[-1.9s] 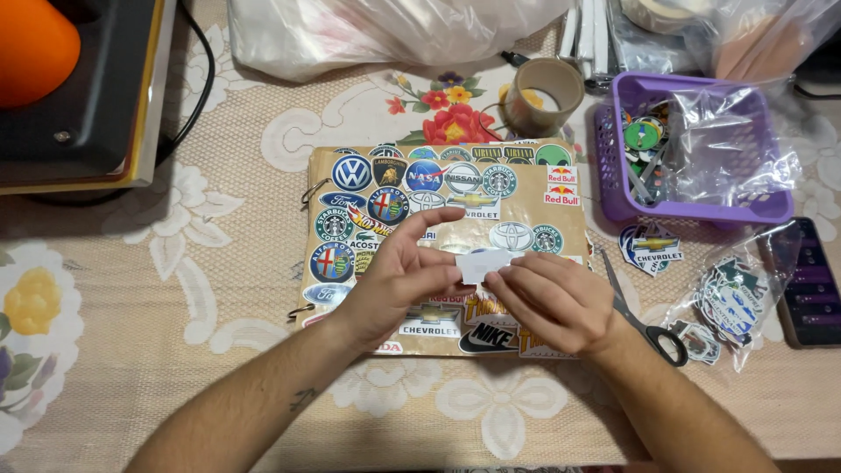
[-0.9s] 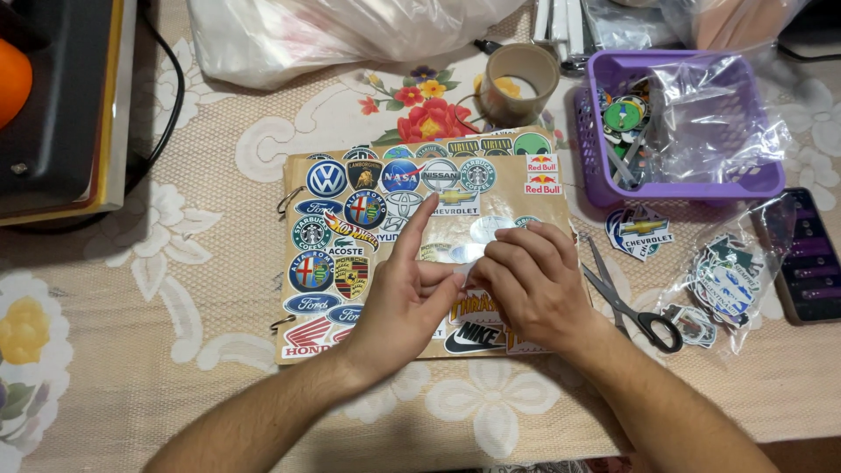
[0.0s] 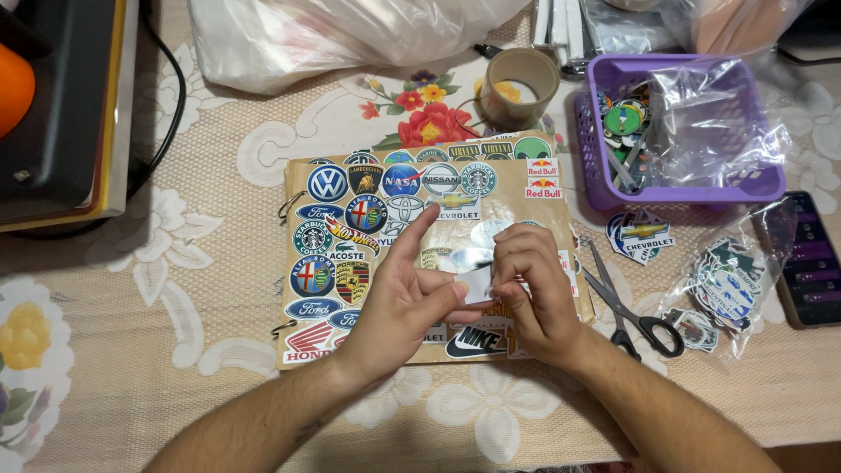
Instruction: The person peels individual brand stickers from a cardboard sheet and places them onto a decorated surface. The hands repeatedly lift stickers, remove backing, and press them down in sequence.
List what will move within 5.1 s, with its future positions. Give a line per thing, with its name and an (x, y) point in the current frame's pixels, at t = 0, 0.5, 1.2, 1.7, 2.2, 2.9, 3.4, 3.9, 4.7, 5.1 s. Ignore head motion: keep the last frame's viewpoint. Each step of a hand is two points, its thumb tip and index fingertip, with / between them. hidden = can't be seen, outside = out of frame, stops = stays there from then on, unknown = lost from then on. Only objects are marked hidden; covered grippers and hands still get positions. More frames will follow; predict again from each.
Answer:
Red Bull sticker: (473, 285) (444, 305) (568, 356) (596, 241) (614, 249) stops
left hand: (459, 289)/(433, 216) (463, 311)/(447, 230) (587, 401)/(616, 397) (469, 323)/(483, 311) (392, 271)/(396, 225) (394, 269)/(396, 243) (398, 285)/(388, 209) (288, 222)/(268, 173) (248, 211)/(198, 178) (468, 294)/(465, 181)
right hand: (504, 283)/(496, 285) (550, 270)/(525, 279) (572, 338)/(575, 359) (610, 238)/(634, 251) outside outside (585, 264)/(546, 250) (493, 240)/(485, 230) (535, 184)/(536, 159) (521, 214)/(515, 195)

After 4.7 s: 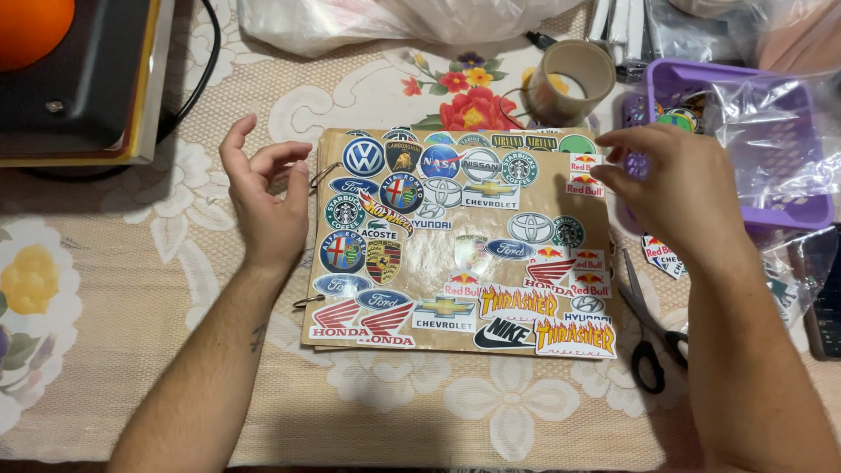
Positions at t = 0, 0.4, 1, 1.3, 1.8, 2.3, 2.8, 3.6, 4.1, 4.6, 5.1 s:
Red Bull sticker: (585, 185) (585, 185) (585, 185) (583, 195) (590, 191) (609, 244) (597, 226) (594, 244) (596, 234) (591, 247) (584, 247)
left hand: (298, 164)/(254, 121) (518, 276)/(538, 158) (540, 277)/(557, 151) (560, 259)/(588, 138) (569, 242)/(569, 115) (578, 241)/(544, 136) (571, 241)/(500, 119) (573, 250)/(502, 128) (576, 249)/(484, 127) (571, 254)/(500, 131) (563, 247)/(504, 139)
right hand: (597, 173)/(600, 147) (573, 203)/(567, 183) (574, 206)/(576, 169) (574, 196)/(581, 180) (590, 194)/(591, 182) (595, 274)/(592, 265) (584, 253)/(584, 239) (610, 262)/(599, 257) (577, 252)/(588, 246) (597, 263)/(591, 254) (618, 272)/(607, 268)

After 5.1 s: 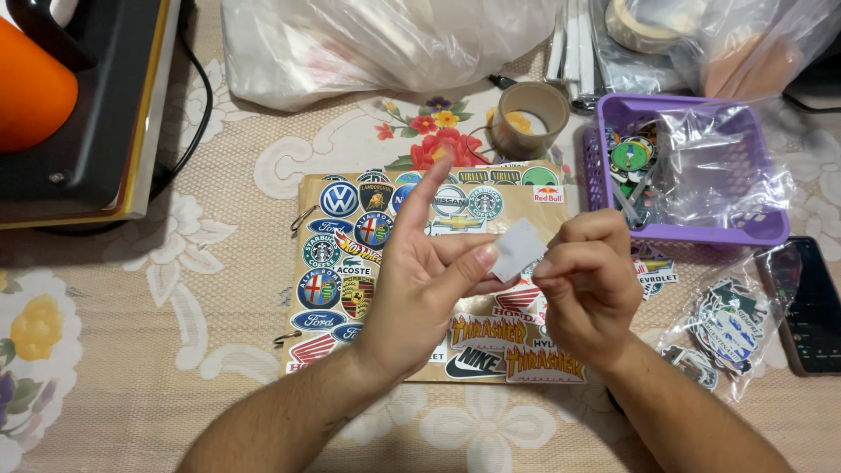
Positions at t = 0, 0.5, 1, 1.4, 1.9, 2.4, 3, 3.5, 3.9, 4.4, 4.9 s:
Red Bull sticker: (516, 250) (523, 275) (576, 273) (607, 272) (636, 270) stops
red Honda wing sticker: (518, 304) (518, 304) (518, 304) (518, 304) (518, 304) (518, 304) (518, 304) (518, 304) (503, 299) (497, 293) (514, 191)
left hand: (492, 249)/(445, 159) (521, 283)/(464, 181) (618, 386)/(670, 386) (627, 293)/(693, 273) (505, 295)/(518, 195) (498, 363)/(546, 218) (309, 176)/(244, 91) (333, 222)/(275, 112) (491, 356)/(494, 230) (486, 361)/(492, 229) (457, 300)/(452, 176)
right hand: (547, 270)/(542, 268) (718, 253)/(691, 266) (753, 376)/(735, 394) (733, 380)/(724, 352) (596, 320)/(578, 315) (543, 315)/(551, 283) (524, 334)/(521, 299) (514, 310)/(532, 302) (516, 304)/(524, 298) (513, 296)/(517, 282) (516, 197)/(516, 186)

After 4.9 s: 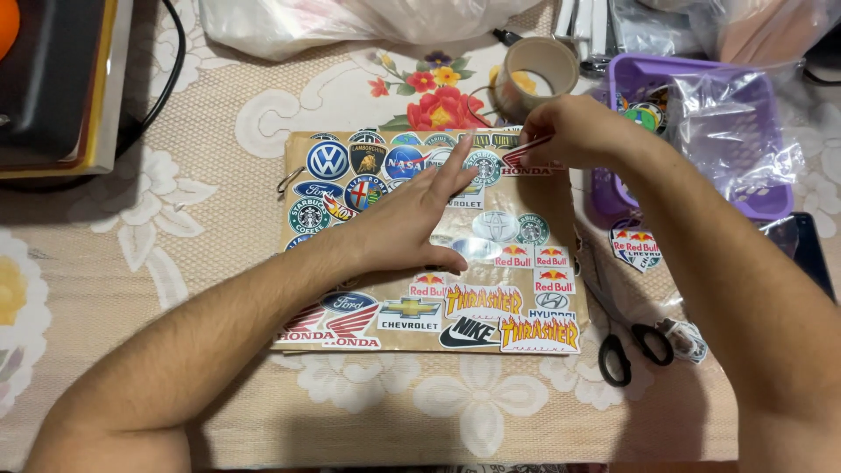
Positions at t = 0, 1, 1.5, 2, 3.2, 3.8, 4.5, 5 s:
red Honda wing sticker: (530, 158) (515, 192) (524, 187) stops
oval Toyota sticker: (495, 225) (495, 225) (495, 225) (495, 225) (510, 211) (537, 208) (566, 223) (573, 256)
left hand: (467, 270)/(469, 138) (464, 273)/(474, 146) (483, 274)/(492, 139) (507, 274)/(515, 158) (497, 242)/(491, 122) (513, 203)/(470, 82) (566, 242)/(475, 70) (573, 256)/(497, 81)
right hand: (528, 164)/(529, 153) (512, 197)/(521, 179) (539, 236)/(537, 212) (511, 240)/(528, 217) (526, 202)/(538, 207) (531, 248)/(546, 243) (575, 242)/(576, 231) (604, 285)/(601, 276)

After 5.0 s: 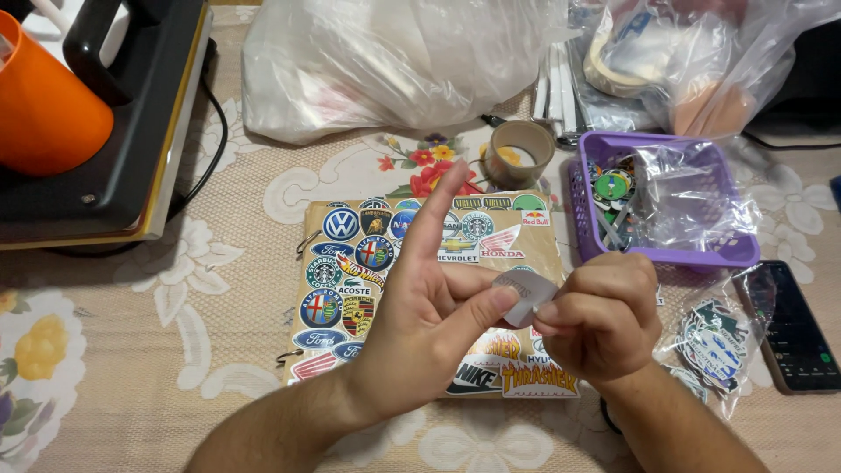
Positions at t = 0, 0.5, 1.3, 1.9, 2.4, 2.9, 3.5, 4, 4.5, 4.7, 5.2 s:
oval Toyota sticker: (524, 296) (519, 284) (605, 285) (638, 285) stops
left hand: (512, 292)/(456, 170) (506, 293)/(430, 161) (639, 331)/(694, 308) (484, 264)/(495, 174) (412, 260)/(405, 189) (484, 296)/(481, 245) (499, 308)/(506, 263) (461, 361)/(472, 350) (237, 283)/(238, 241) (240, 275)/(237, 226) (238, 274)/(228, 225)
right hand: (547, 317)/(549, 312) (624, 271)/(610, 278) (762, 342)/(756, 319) (588, 311)/(571, 330) (508, 261)/(501, 267) (481, 265)/(464, 243) (511, 250)/(453, 252) (499, 259)/(400, 283) (463, 250)/(460, 241) (468, 242)/(468, 229) (434, 272)/(429, 258)

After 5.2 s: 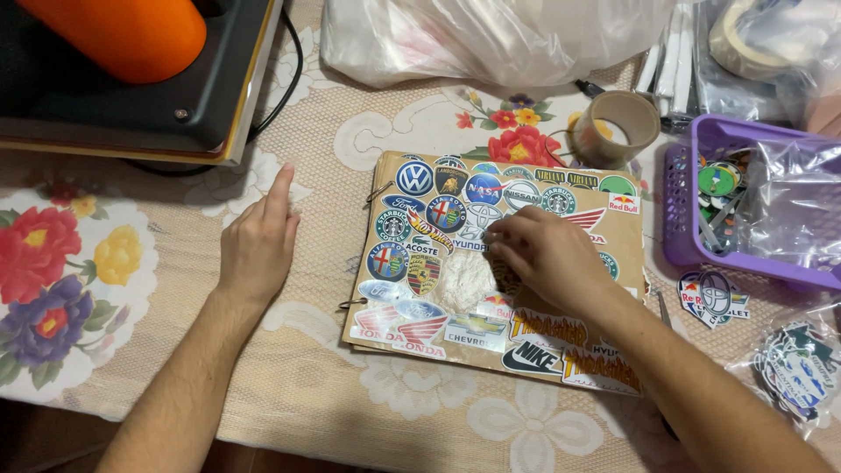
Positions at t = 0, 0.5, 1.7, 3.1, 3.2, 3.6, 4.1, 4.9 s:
round Starbucks sticker: (393, 226) (393, 226) (404, 227) (472, 262) (516, 276) (653, 270) (639, 268) (616, 266)
left hand: (291, 217)/(289, 165) (304, 206)/(289, 197) (414, 275)/(358, 151) (387, 217)/(375, 149) (476, 257)/(460, 170) (604, 271)/(559, 151) (593, 273)/(520, 158) (590, 253)/(535, 155)
right hand: (496, 246)/(491, 230) (476, 264)/(475, 242) (407, 222)/(408, 198) (493, 273)/(499, 291) (524, 295)/(540, 318) (586, 290)/(627, 274) (613, 292)/(618, 270) (581, 283)/(592, 270)

